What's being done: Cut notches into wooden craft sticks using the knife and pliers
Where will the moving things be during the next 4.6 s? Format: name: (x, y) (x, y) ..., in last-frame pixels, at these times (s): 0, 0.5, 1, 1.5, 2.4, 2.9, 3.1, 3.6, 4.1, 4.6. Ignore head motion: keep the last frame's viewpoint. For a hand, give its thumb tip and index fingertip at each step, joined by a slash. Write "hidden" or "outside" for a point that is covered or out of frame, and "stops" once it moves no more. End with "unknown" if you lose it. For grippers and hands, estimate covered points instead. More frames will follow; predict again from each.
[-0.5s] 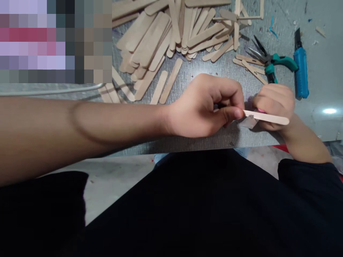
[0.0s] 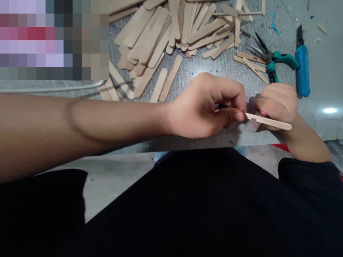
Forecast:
notched wooden craft stick: (263, 120) (261, 123) (262, 106) (235, 53) (240, 75) (242, 76) (244, 76) (242, 78) (241, 83) (245, 79)
pink-handled folding knife: (264, 114) (260, 116) (265, 104) (263, 105) (258, 106) (256, 107) (258, 108) (256, 108) (251, 111) (253, 115)
left hand: (253, 112)/(237, 124) (249, 113)/(235, 125) (261, 103)/(238, 111) (240, 75)/(213, 92) (238, 90)/(234, 109) (238, 92)/(235, 101) (237, 89)/(233, 98) (235, 90)/(232, 97) (236, 92)/(225, 101) (238, 87)/(230, 99)
right hand: (255, 121)/(250, 112) (251, 123)/(248, 116) (257, 107)/(256, 107) unknown

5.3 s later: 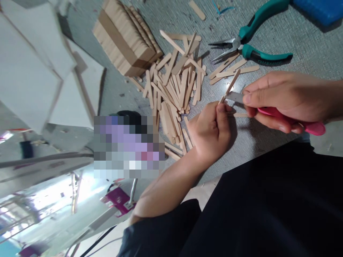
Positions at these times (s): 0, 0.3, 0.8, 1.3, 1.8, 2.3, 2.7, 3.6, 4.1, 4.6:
notched wooden craft stick: (229, 89) (229, 88) (222, 88) (215, 88) (208, 83) (225, 89) (225, 100) stops
pink-handled folding knife: (269, 113) (263, 102) (262, 97) (260, 101) (260, 90) (257, 98) (255, 101) (251, 103) (248, 108) (247, 105)
left hand: (222, 104)/(231, 111) (222, 104)/(231, 113) (215, 99)/(229, 112) (221, 97)/(225, 105) (221, 88)/(221, 99) (233, 98)/(226, 105) (230, 107)/(225, 113) (232, 106)/(225, 115) (229, 108)/(224, 117) (230, 109)/(224, 116)
right hand: (245, 104)/(255, 121) (245, 104)/(266, 113) (250, 98)/(264, 105) (247, 100)/(254, 103) (246, 89)/(252, 99) (251, 96)/(263, 102) (249, 98)/(262, 103) (250, 103)/(259, 106) (256, 95)/(261, 106) (251, 100)/(264, 107)

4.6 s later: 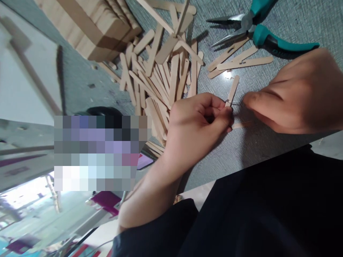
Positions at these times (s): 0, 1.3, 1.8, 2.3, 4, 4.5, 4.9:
notched wooden craft stick: (230, 98) (229, 98) (226, 94) (254, 133) (268, 123) (263, 134) (265, 139)
pink-handled folding knife: (253, 105) (258, 101) (280, 59) (270, 107) hidden hidden hidden
left hand: (233, 109)/(227, 117) (230, 109)/(225, 117) (226, 106)/(222, 112) (272, 149)/(243, 142) (276, 142)/(249, 131) (251, 130)/(243, 148) (252, 132)/(244, 154)
right hand: (259, 100)/(273, 109) (249, 113)/(280, 108) (274, 57)/(276, 86) (257, 130)/(264, 119) unknown

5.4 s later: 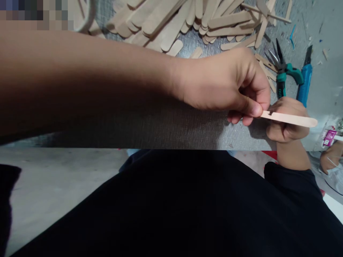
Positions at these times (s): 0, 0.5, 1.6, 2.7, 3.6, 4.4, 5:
notched wooden craft stick: (281, 118) (276, 116) (278, 122) (278, 85) (277, 87) (263, 87) (253, 94)
teal-handled needle-nose pliers: (285, 71) (285, 71) (285, 71) (285, 76) (295, 85) (279, 104) (278, 109)
left hand: (255, 115)/(257, 123) (255, 114)/(252, 122) (258, 119)/(254, 123) (274, 90)/(250, 88) (282, 75)/(249, 82) (278, 92)/(245, 81) (263, 98)/(241, 90)

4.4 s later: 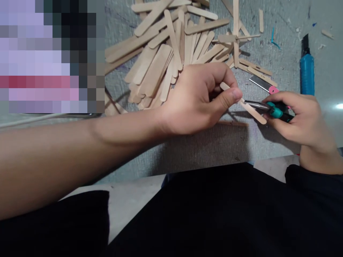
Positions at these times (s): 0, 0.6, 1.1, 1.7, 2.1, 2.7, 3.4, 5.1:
notched wooden craft stick: (245, 104) (242, 109) (243, 108) (239, 112) (244, 115) (244, 89) (253, 123) (254, 120)
teal-handled needle-nose pliers: (274, 110) (275, 114) (277, 114) (273, 113) (275, 115) (289, 99) (282, 117) (285, 118)
left hand: (258, 107)/(229, 101) (252, 110)/(231, 107) (251, 112)/(231, 106) (239, 105)/(230, 111) (240, 107)/(231, 117) (234, 69)/(220, 89) (245, 111)/(231, 123) (240, 116)/(232, 126)
right hand: (264, 116)/(262, 109) (266, 123)/(262, 115) (263, 120)/(261, 114) (257, 119)/(258, 115) (267, 117)/(264, 119) (272, 101)/(273, 99) (263, 122)/(257, 116) (267, 120)/(264, 122)

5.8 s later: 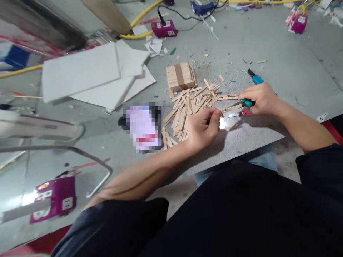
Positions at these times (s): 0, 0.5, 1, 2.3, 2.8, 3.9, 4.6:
notched wooden craft stick: (229, 110) hidden hidden (204, 106) (212, 109) (218, 114) (232, 136)
pink-handled folding knife: (245, 113) (245, 113) (245, 113) (245, 113) (245, 113) (239, 92) (231, 120)
teal-handled needle-nose pliers: hidden hidden (246, 93) (242, 91) (246, 81) (244, 78) (244, 78)
left hand: (221, 112)/(220, 119) (197, 103)/(199, 111) (189, 92)/(193, 108) (209, 113)/(195, 118) (203, 115)/(202, 124) (222, 118)/(219, 126) (232, 127)/(224, 125)

